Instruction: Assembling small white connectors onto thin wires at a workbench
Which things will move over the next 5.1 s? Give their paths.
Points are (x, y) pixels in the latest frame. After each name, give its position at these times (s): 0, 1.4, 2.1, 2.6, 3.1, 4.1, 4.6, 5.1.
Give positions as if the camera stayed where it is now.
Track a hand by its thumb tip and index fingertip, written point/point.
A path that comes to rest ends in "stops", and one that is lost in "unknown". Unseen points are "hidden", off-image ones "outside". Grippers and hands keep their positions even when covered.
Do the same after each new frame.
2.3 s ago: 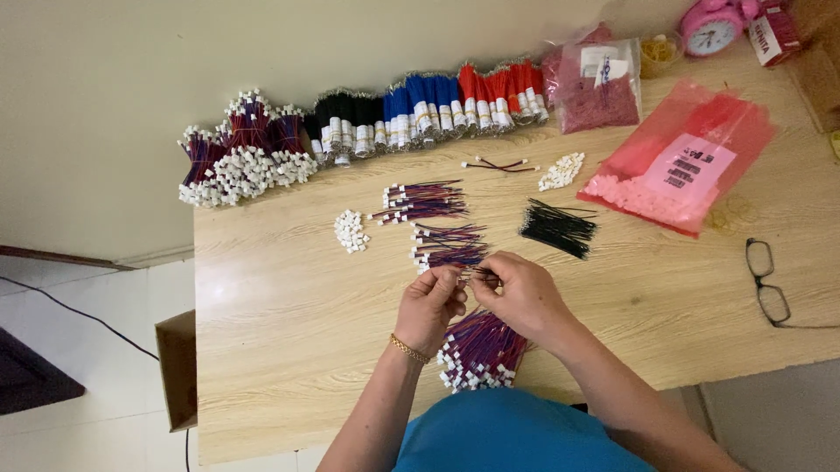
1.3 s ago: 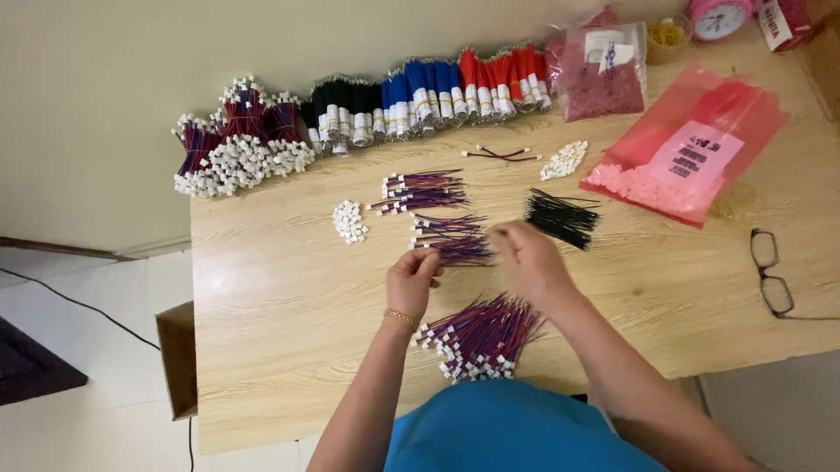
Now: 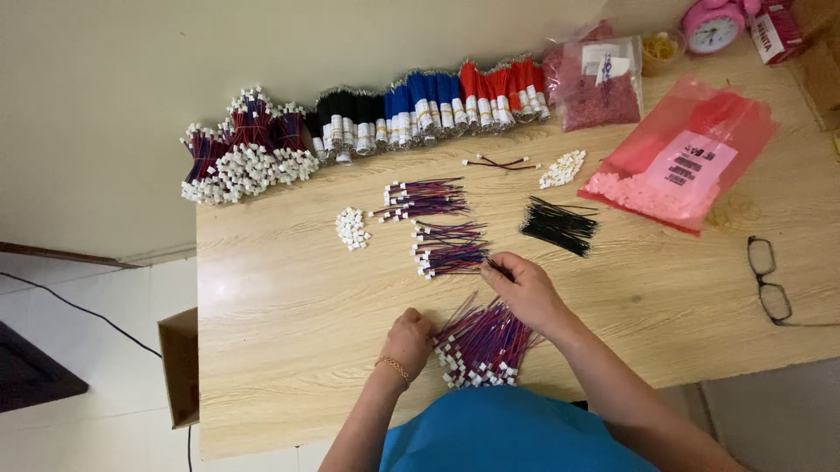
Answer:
small bunch of black wires: (497, 267) (488, 270) (514, 260) (513, 262) (505, 259) (493, 259) (489, 255) (506, 265)
red-blue wire with white connector: (453, 316) (458, 270) (475, 269) (480, 270) (476, 265) (474, 260) (472, 256) (455, 267)
left hand: (432, 340)/(431, 335) (448, 283)/(453, 277) (468, 271)/(464, 265) (471, 272)/(468, 268) (469, 263)/(466, 255) (465, 267)/(466, 258) (463, 265)/(466, 256) (428, 255)/(425, 242)
right hand: (484, 271)/(482, 271) (472, 277)/(473, 269) (497, 263)/(497, 259) (496, 267)/(497, 263) (490, 266)/(493, 260) (480, 259)/(487, 259) (474, 260)/(480, 257) (540, 220)/(543, 227)

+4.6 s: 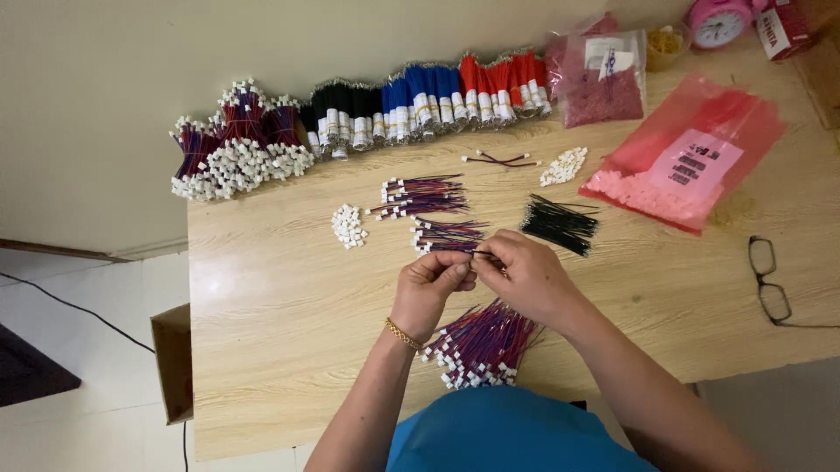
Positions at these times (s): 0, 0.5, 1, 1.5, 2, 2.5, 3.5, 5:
large pile of red-blue wires with connectors: (482, 346) (482, 346) (482, 346) (487, 343) (464, 306) (470, 311) stops
small pile of wires with connectors: (448, 236) (448, 236) (442, 204) (438, 212) stops
small bunch of black wires: (491, 258) (507, 267) (521, 274) (506, 272) (491, 270) (476, 268) (472, 248) (475, 248)
red-blue wire with white connector: (472, 258) (454, 267) hidden hidden hidden hidden hidden hidden
red-blue wire with white connector: hidden hidden hidden hidden hidden (430, 273) (460, 255) (454, 248)
left hand: (464, 267)/(467, 258) (426, 255)/(424, 242) (439, 223)/(441, 220) (464, 369)/(450, 322) (423, 295)/(416, 266) (419, 276)/(414, 271) (452, 257)/(456, 254) (439, 243)/(452, 247)
right hand: (475, 263)/(482, 260) (542, 221)/(545, 228) (511, 278)/(516, 281) (514, 353)/(508, 362) (505, 307)/(498, 308) (480, 274)/(472, 274) (473, 248)/(468, 260) (466, 249)/(467, 247)

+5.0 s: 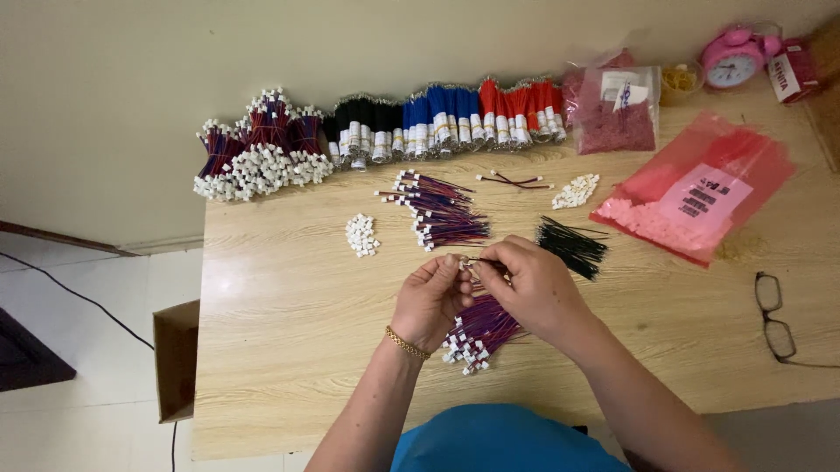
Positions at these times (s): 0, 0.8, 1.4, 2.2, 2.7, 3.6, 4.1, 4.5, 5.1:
small bunch of black wires: (490, 264) (492, 258) (499, 258) (508, 259) (491, 264) (498, 264) stops
red-blue wire with white connector: (467, 262) (470, 263) (470, 242) hidden hidden hidden hidden hidden hidden
red-blue wire with white connector: hidden hidden (478, 273) (467, 276) (474, 268) (477, 263) (455, 239) hidden hidden
left hand: (453, 257)/(465, 262) (456, 258)/(467, 260) (441, 235)/(446, 241) (451, 279)/(447, 269) (462, 267)/(468, 255) (466, 265)/(471, 253) (436, 241)/(438, 232) (412, 290)/(412, 279) (416, 290)/(415, 285)
right hand: (480, 264)/(481, 262) (478, 258)/(487, 265) (496, 233)/(500, 238) (504, 262)/(500, 263) (485, 266)/(487, 263) (481, 262)/(485, 262) (533, 214)/(524, 222) (515, 253)/(516, 251) (493, 268)/(495, 264)

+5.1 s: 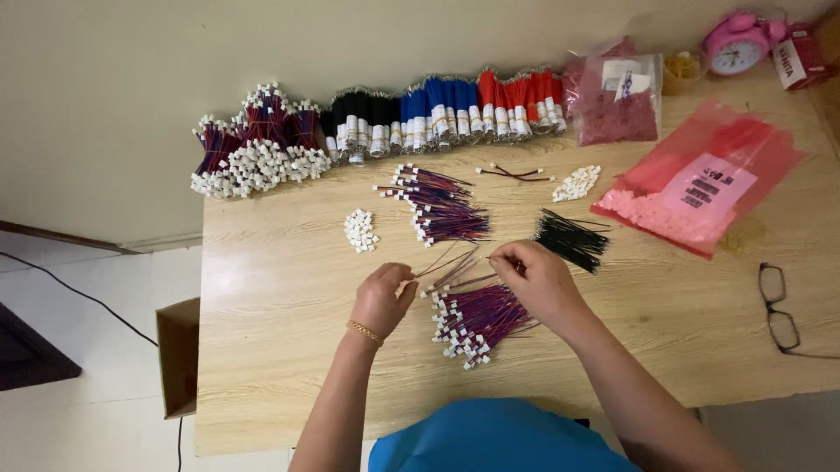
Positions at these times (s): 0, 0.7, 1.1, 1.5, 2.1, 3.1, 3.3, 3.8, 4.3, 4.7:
pile of black wires: (572, 239) (572, 239) (572, 239) (572, 239) (572, 239) (572, 239) (572, 239) (550, 239) (565, 247) (575, 249)
small bunch of black wires: hidden hidden hidden hidden hidden hidden hidden hidden (570, 212) (623, 189)
red-blue wire with white connector: (440, 264) (476, 255) (472, 256) (472, 257) (476, 256) (464, 263) (462, 236) hidden hidden hidden
left hand: (416, 285)/(415, 279) (459, 266)/(464, 254) (459, 265)/(465, 254) (460, 268)/(464, 257) (466, 267)/(470, 257) (456, 270)/(461, 262) (436, 243)/(441, 236) (503, 265)/(504, 253) (559, 290)/(558, 243) (568, 285)/(563, 238)
right hand: (493, 262)/(494, 258) (482, 262)/(484, 264) (482, 258)/(484, 261) (477, 261)/(485, 267) (484, 257)/(492, 269) (470, 258)/(476, 266) (514, 231)/(516, 223) (552, 240)/(562, 229) (570, 219)/(575, 215) (610, 183)/(602, 184)

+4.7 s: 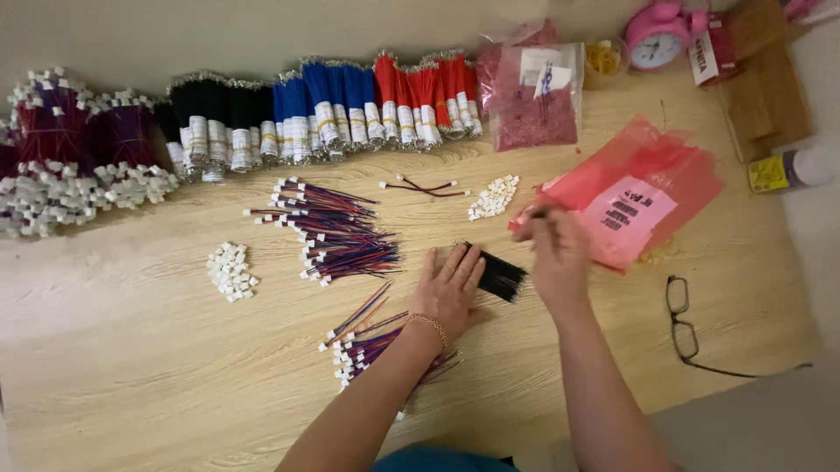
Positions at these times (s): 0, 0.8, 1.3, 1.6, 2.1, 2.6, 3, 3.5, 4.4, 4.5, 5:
pile of black wires: (495, 273) (475, 305) stops
small bunch of black wires: (545, 226) (439, 329) (435, 343) (415, 367) (389, 368) (400, 356) (393, 360) (395, 356) (408, 303) (439, 277) (409, 319)
red-blue wire with white connector: (360, 311) (360, 311) (361, 306) (340, 324) (369, 355) (372, 350) (369, 351) (371, 345) (370, 302) (348, 284) hidden
red-blue wire with white connector: hidden hidden hidden (317, 388) (317, 388) (317, 388) (317, 388) (317, 388) (317, 388) (317, 388) (335, 340)
left hand: (488, 318)/(482, 261) (334, 333)/(332, 320) (333, 333)/(329, 326) (307, 345)/(315, 337) (365, 370)/(369, 363) (354, 356)/(364, 346) (353, 352)/(365, 344) (354, 347)/(367, 339) (338, 304)/(345, 301) (321, 295)/(323, 283) (330, 341)/(325, 332)
right hand: (530, 217)/(522, 220) (432, 329)/(429, 320) (425, 345)/(419, 334) (400, 370)/(399, 360) (377, 375)/(375, 368) (379, 366)/(386, 358) (375, 366)/(379, 361) (377, 359)/(384, 354) (396, 311)/(399, 308) (433, 283)/(425, 283) (397, 329)/(401, 332)

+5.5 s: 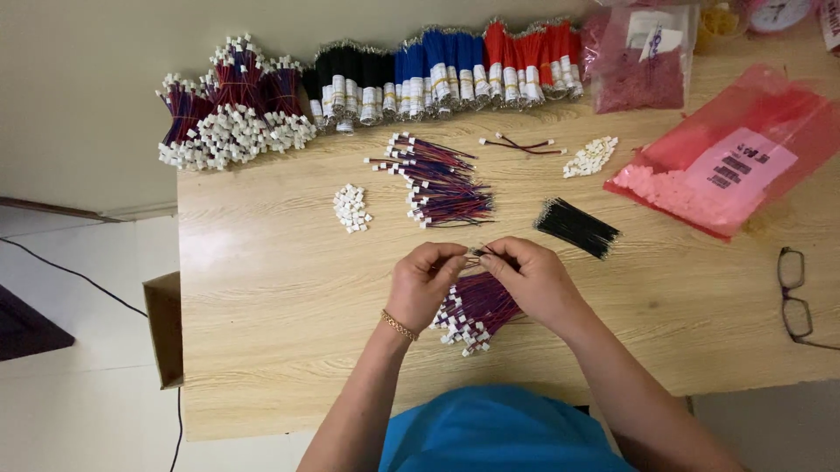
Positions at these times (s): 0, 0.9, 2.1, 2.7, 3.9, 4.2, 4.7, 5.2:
red-blue wire with white connector: (470, 256) (471, 257) (475, 257) (470, 261) (458, 229) stops

